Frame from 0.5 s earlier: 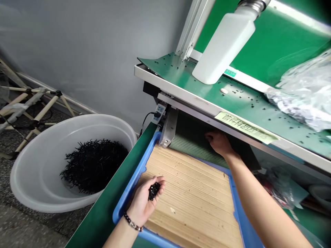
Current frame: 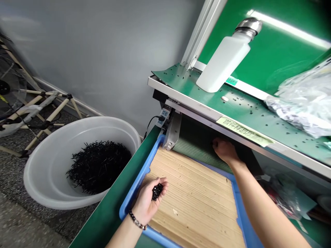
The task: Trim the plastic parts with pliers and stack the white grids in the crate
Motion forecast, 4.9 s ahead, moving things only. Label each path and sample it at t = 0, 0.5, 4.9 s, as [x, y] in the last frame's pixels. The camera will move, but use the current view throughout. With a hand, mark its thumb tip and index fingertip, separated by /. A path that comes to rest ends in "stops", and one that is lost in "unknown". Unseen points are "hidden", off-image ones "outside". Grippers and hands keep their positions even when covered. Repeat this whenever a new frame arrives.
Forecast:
handful of small black plastic parts: [157, 192] [157, 191] outside
left hand: [161, 180]/[165, 180] [161, 181]/[164, 180] outside
right hand: [215, 145]/[212, 142] [216, 148]/[214, 146] outside

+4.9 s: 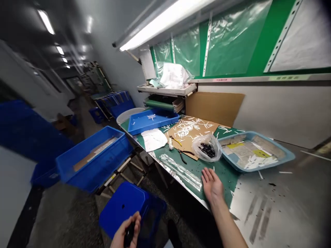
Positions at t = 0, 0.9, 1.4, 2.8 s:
handful of small black plastic parts: [129, 234] [158, 157] [174, 150] [181, 156]
black and orange cutting pliers: [182, 156] [182, 156] [205, 169] [171, 212]
left hand: [135, 207]/[137, 201] [162, 147]/[164, 146] [182, 145]/[182, 147] [154, 144]/[157, 142]
right hand: [207, 169]/[204, 168] [183, 155]/[185, 146] [199, 157]/[199, 156] [167, 203]/[168, 205]

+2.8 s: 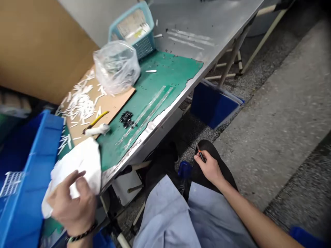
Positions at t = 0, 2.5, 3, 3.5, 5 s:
black and orange cutting pliers: [201, 154] [143, 103] [140, 101] [146, 100] [82, 120]
left hand: [83, 182]/[79, 172] [162, 185]/[161, 181] [81, 216]/[92, 200] [127, 126]/[131, 126] [37, 194]/[50, 184]
right hand: [196, 156]/[197, 156] [130, 116]/[132, 104] [130, 113]/[131, 100] [130, 103]/[132, 97] [74, 129]/[70, 127]

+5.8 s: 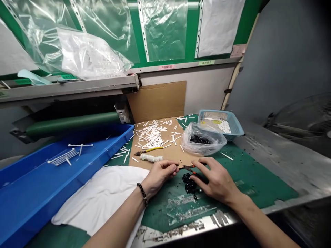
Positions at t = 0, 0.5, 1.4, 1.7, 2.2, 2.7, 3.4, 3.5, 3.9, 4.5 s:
left hand: [177, 166]/[178, 165] [178, 167]/[176, 171] [180, 168]/[177, 171] [180, 168]/[177, 172] [181, 169]/[177, 174] [175, 171]/[176, 169] [184, 174]/[186, 176] [184, 172]/[186, 175] [182, 161]/[180, 166] [184, 165]/[181, 168]
right hand: [193, 175]/[191, 162] [190, 176]/[188, 164] [190, 177]/[188, 165] [190, 178]/[188, 165] [189, 177]/[189, 169] [195, 169]/[196, 160] [194, 168]/[193, 161] [194, 168]/[194, 160] [193, 171]/[191, 161] [192, 171]/[190, 163]

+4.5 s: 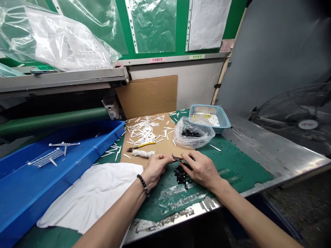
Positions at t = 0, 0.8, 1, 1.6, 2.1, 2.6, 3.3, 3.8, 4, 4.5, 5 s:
black and orange cutting pliers: [184, 161] [184, 160] [183, 160] [199, 150] [205, 145] [193, 154] [190, 156] [188, 158] [188, 158] [191, 155] [191, 154]
left hand: [176, 158]/[173, 161] [176, 156]/[173, 161] [176, 157]/[173, 162] [170, 159]/[171, 155] [203, 171]/[200, 172] [184, 150]/[181, 146] [182, 152]/[180, 150] [183, 155]/[180, 154] [182, 154]/[180, 153] [181, 166]/[180, 167] [178, 168]/[176, 170]
right hand: [183, 164]/[182, 156] [183, 163]/[183, 154] [184, 163]/[183, 155] [197, 150]/[199, 143] [202, 147]/[203, 141] [191, 156]/[190, 148] [189, 158]/[188, 149] [188, 159]/[188, 155] [187, 159]/[188, 156] [190, 156]/[189, 150] [189, 156]/[189, 150]

